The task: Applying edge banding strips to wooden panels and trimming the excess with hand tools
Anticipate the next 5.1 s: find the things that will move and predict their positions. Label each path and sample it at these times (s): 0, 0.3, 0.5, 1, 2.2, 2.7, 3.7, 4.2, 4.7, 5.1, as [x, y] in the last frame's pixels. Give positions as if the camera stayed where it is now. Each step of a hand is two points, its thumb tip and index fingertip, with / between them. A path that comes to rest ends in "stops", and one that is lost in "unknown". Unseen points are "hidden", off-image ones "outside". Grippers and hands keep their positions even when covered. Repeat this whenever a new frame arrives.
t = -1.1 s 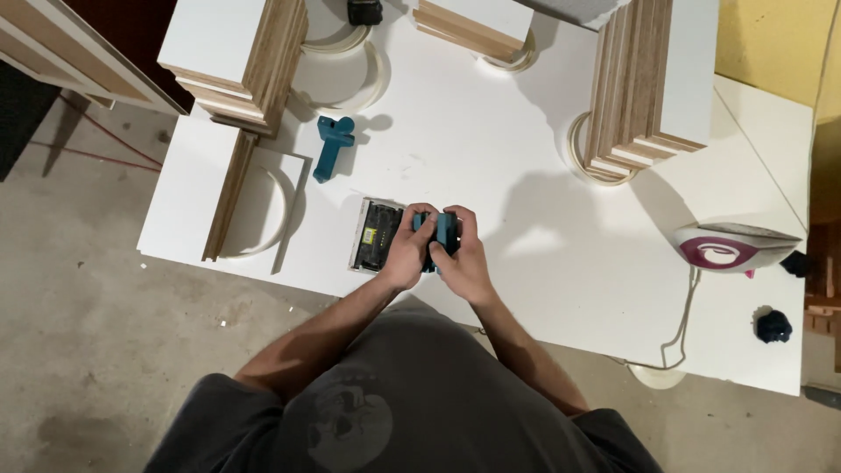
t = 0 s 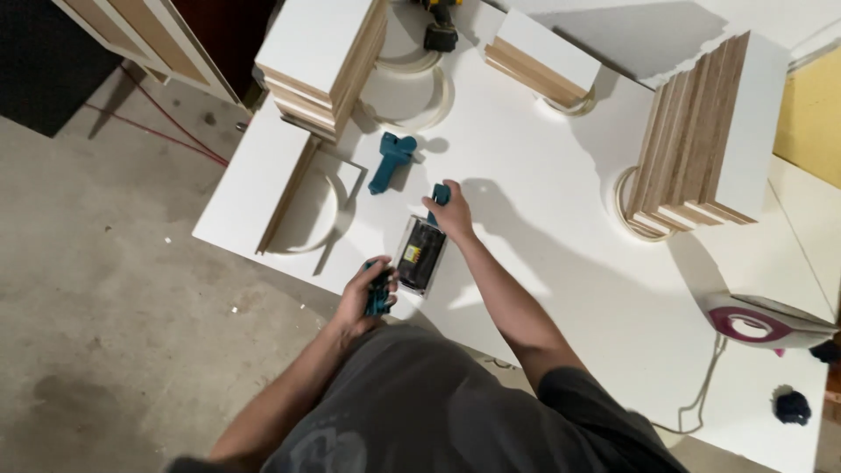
teal edge trimmer half: [439, 200] [424, 167] [426, 168] [426, 168] [426, 168] [426, 168] hidden hidden hidden hidden
teal edge trimmer half: [377, 288] [333, 291] [343, 280] [463, 295] [480, 291] [309, 276] outside outside outside outside
black tool in clear plastic case: [419, 255] [419, 255] [419, 255] [426, 254] [393, 246] [367, 236] hidden hidden hidden hidden
left hand: [384, 262]/[390, 260] [338, 267]/[344, 264] [343, 254]/[350, 253] [440, 259]/[423, 238] [394, 232]/[380, 237] [294, 257]/[307, 249] outside outside outside outside
right hand: [428, 194]/[448, 182] [416, 160]/[442, 145] [424, 181]/[442, 177] [450, 299]/[460, 288] [479, 279]/[471, 285] [320, 280]/[323, 265] outside outside outside outside

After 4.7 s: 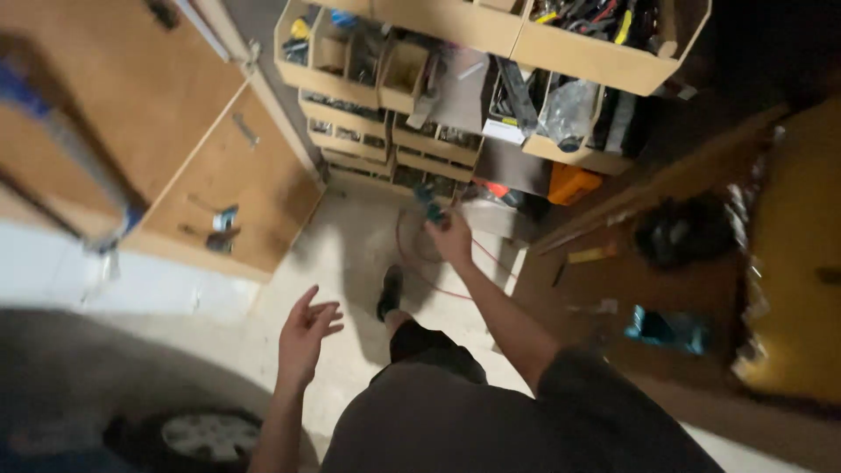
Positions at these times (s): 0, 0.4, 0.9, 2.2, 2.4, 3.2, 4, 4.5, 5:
teal edge trimmer half: [431, 206] [470, 123] [471, 105] [471, 105] [471, 105] [471, 105] hidden hidden hidden
yellow razor scraper: hidden hidden hidden hidden hidden [457, 250] outside outside outside
left hand: [330, 308]/[314, 287] [307, 215]/[303, 207] [326, 176]/[331, 172] outside outside [440, 277]/[452, 268] outside outside outside
right hand: [429, 226]/[438, 220] [462, 141]/[471, 147] [404, 142]/[395, 161] [371, 213]/[374, 231] [372, 193]/[369, 207] [422, 268]/[454, 261] outside outside outside

